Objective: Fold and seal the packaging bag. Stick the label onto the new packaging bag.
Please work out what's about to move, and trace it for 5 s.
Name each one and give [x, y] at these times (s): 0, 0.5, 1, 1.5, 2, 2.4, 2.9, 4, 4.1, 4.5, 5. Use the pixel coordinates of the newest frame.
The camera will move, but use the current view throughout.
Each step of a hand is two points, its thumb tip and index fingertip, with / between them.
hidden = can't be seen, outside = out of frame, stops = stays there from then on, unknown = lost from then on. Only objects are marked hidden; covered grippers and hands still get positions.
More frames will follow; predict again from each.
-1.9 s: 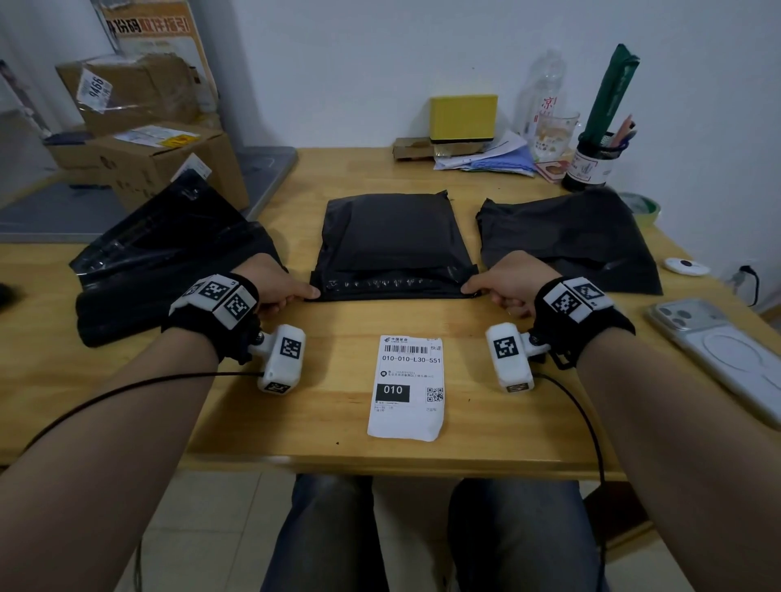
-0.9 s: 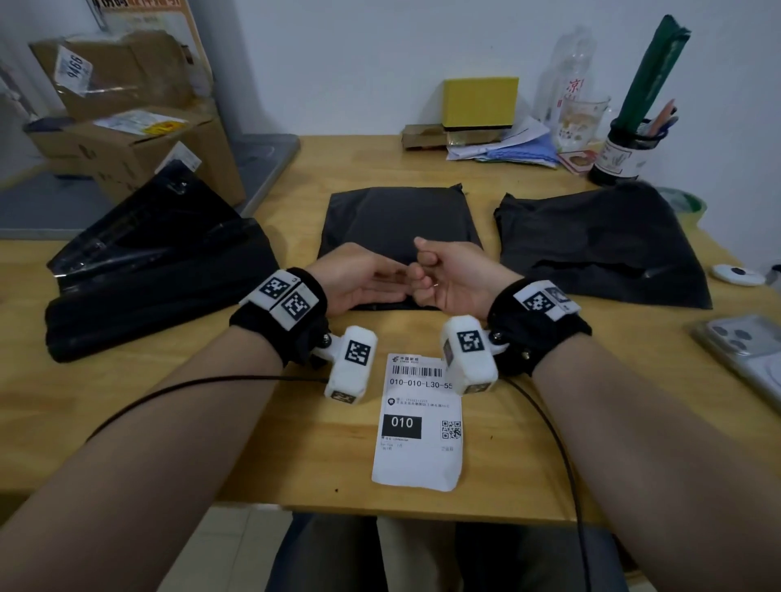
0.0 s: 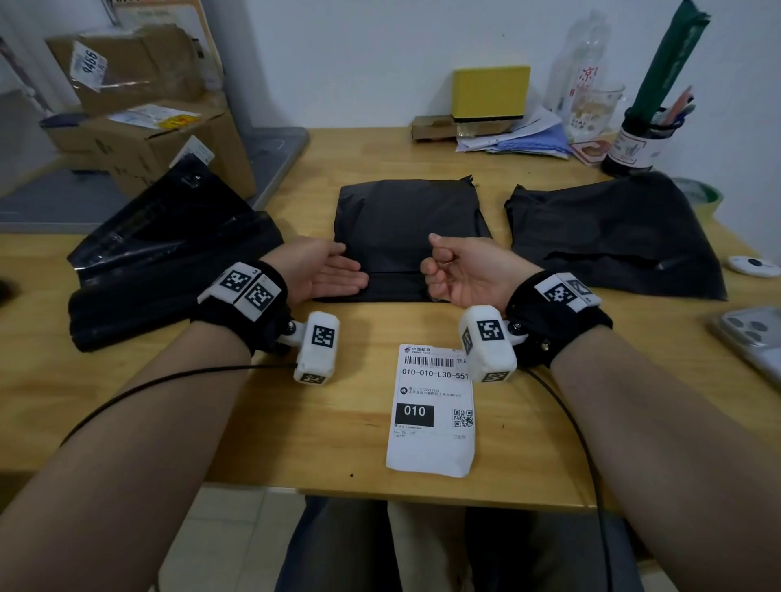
left hand: [346, 249]/[360, 273] [381, 225]/[391, 252] [391, 240]/[402, 271] [344, 246]/[347, 276] [388, 248]/[403, 268] [385, 249]/[401, 266] [383, 250]/[399, 267] [372, 256]/[392, 266] [368, 258]/[386, 268] [349, 238]/[364, 256] [362, 261]/[376, 277]
right hand: [432, 238]/[451, 255] [431, 240]/[453, 256] [433, 238]/[456, 255] [433, 240]/[455, 257] [451, 219]/[435, 216] [426, 267]/[403, 264] [506, 259]/[489, 265] [470, 266]/[450, 272] [487, 267]/[463, 272] [494, 257]/[472, 264] [477, 269]/[457, 267]

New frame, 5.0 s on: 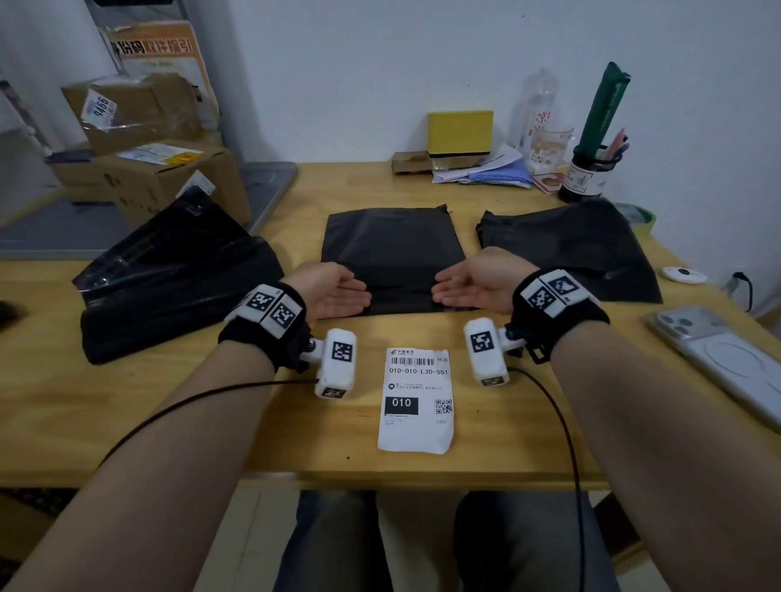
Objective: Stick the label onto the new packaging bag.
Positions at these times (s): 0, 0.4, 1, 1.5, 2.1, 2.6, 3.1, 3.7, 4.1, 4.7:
white shipping label: [416, 399] [416, 399] [416, 400] [416, 395] [404, 332] [397, 203] [397, 212] [395, 228] stops
left hand: [352, 277]/[365, 291] [382, 319]/[378, 327] [404, 340]/[396, 338] [406, 345]/[398, 337] [387, 276]/[379, 280] [373, 169]/[367, 179] [389, 195]/[380, 200] [389, 218]/[377, 220] [392, 224]/[368, 224] [396, 202]/[402, 232]
right hand: [452, 281]/[435, 281] [453, 310]/[458, 329] [433, 355]/[457, 351] [426, 330]/[447, 331] [411, 297]/[437, 303] [425, 238]/[455, 239] [412, 234]/[422, 254] [412, 248]/[420, 258] [410, 254]/[432, 252] [419, 198]/[436, 207]

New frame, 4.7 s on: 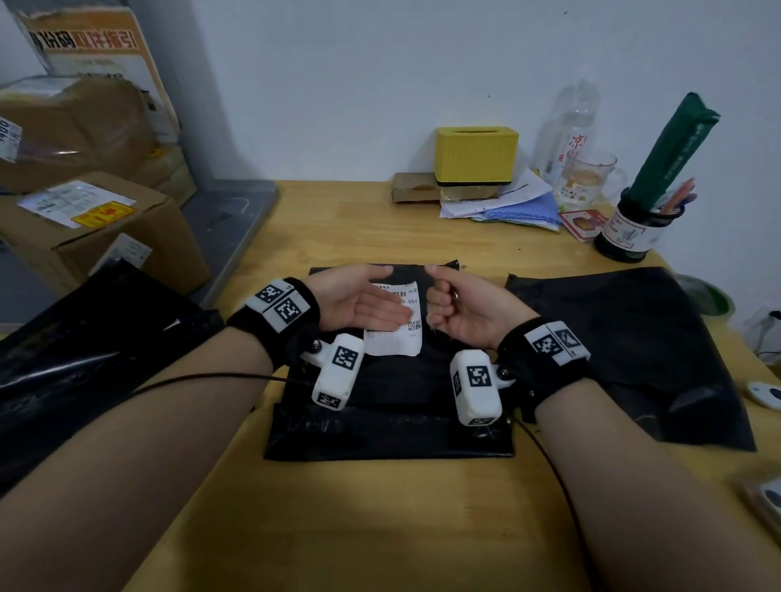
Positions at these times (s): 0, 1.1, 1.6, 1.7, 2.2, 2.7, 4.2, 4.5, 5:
left hand: [394, 272]/[401, 306] [402, 265]/[414, 313] [405, 240]/[411, 278] [402, 232]/[407, 270] [387, 261]/[397, 300] [396, 306]/[388, 347] [405, 296]/[415, 328] [405, 270]/[417, 295] [397, 241]/[413, 261]
right hand: [425, 267]/[447, 288] [439, 267]/[464, 290] stops

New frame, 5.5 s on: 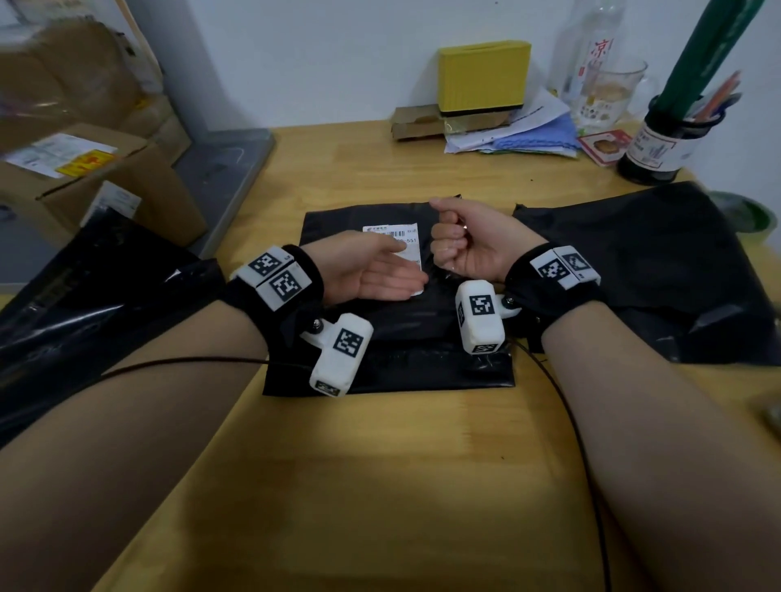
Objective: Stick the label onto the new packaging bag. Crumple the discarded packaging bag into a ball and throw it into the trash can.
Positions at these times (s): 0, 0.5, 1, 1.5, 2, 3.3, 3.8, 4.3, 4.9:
white shipping label: [395, 250] [383, 274] stops
torn black packaging bag: [650, 271] [650, 271] [650, 271] [650, 271] [643, 263] [475, 288] [473, 319] [477, 290] [473, 248]
left hand: [403, 247]/[414, 272] [402, 273]/[403, 288] [458, 339]/[456, 346] [439, 257]/[452, 264] [463, 263]/[473, 267] [429, 310]/[444, 290] [450, 299]/[466, 287] [434, 280]/[446, 277] [438, 287]/[442, 283]
right hand: [430, 203]/[457, 220] [435, 197]/[441, 223] [481, 255]/[479, 290] [559, 251]/[547, 268] [524, 292]/[519, 316] [432, 316]/[437, 302] [444, 324]/[455, 320] [495, 296]/[490, 297] [485, 278]/[484, 271]

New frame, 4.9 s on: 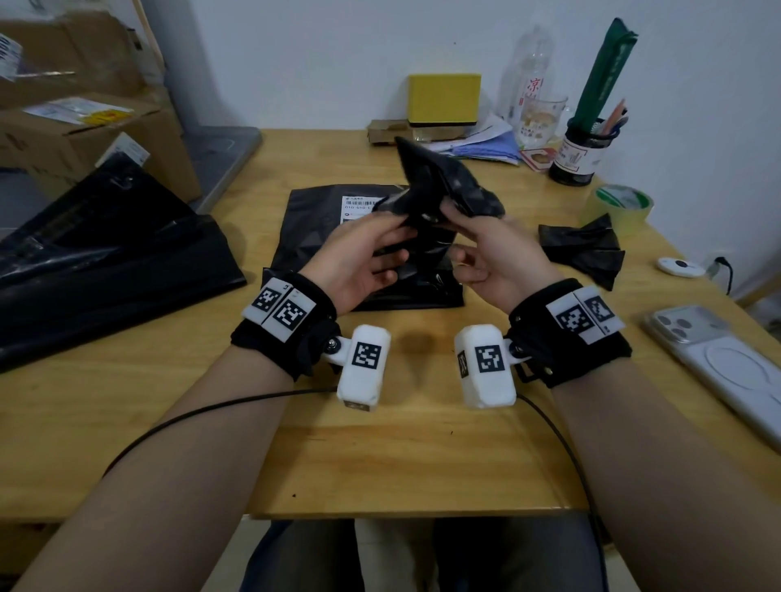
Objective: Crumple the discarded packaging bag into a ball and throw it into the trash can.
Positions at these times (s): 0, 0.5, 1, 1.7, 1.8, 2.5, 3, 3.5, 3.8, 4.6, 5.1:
torn black packaging bag: [433, 205] [435, 210] [409, 211] [415, 228] [409, 224] [419, 222] [434, 227] [423, 235] [424, 236] [415, 248] [425, 241]
small black plastic scrap: [585, 249] [585, 249] [585, 249] [585, 249] [585, 249] [585, 249] [585, 249] [585, 249] [608, 235] [429, 208] [440, 218]
left hand: [406, 215]/[409, 218] [418, 226]/[421, 226] [411, 244]/[400, 225] [413, 234]/[411, 213] [403, 233]/[404, 217] [407, 242]/[419, 239] [409, 212]/[408, 225] [405, 230]/[390, 241] [406, 234]/[397, 242] [408, 233]/[389, 242] [421, 234]/[428, 225]
right hand: [441, 207]/[441, 208] [425, 247]/[439, 251] [444, 223]/[434, 229] [429, 204]/[412, 227] [428, 212]/[415, 231] [431, 222]/[423, 220] [443, 225]/[441, 234] [474, 207]/[476, 208] [526, 221]/[557, 239] [453, 221]/[445, 214] [422, 235]/[419, 211]

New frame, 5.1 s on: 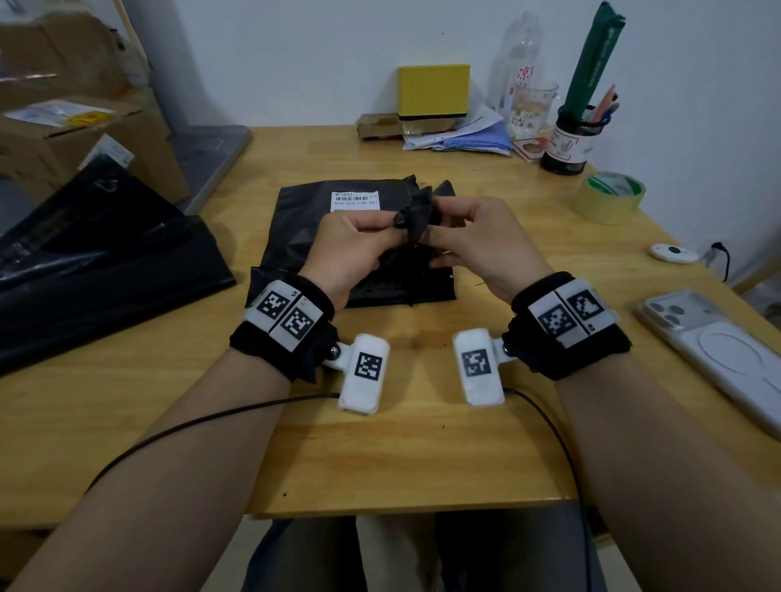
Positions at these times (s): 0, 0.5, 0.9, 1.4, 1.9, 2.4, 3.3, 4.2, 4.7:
torn black packaging bag: [411, 234] [431, 233] [431, 199] [404, 217] [410, 235] [419, 246] outside outside outside
small black plastic scrap: [422, 210] [450, 210] [445, 188] [411, 210] [412, 226] [417, 249] outside outside hidden
left hand: [409, 228]/[416, 218] [413, 233]/[443, 207] [414, 213]/[423, 223] [383, 199]/[382, 224] [399, 225]/[392, 236] [406, 232]/[394, 242] outside outside outside
right hand: [410, 228]/[406, 204] [438, 222]/[433, 219] [441, 198]/[440, 198] [415, 225]/[406, 228] [410, 247]/[403, 218] [416, 251]/[418, 252] outside outside outside

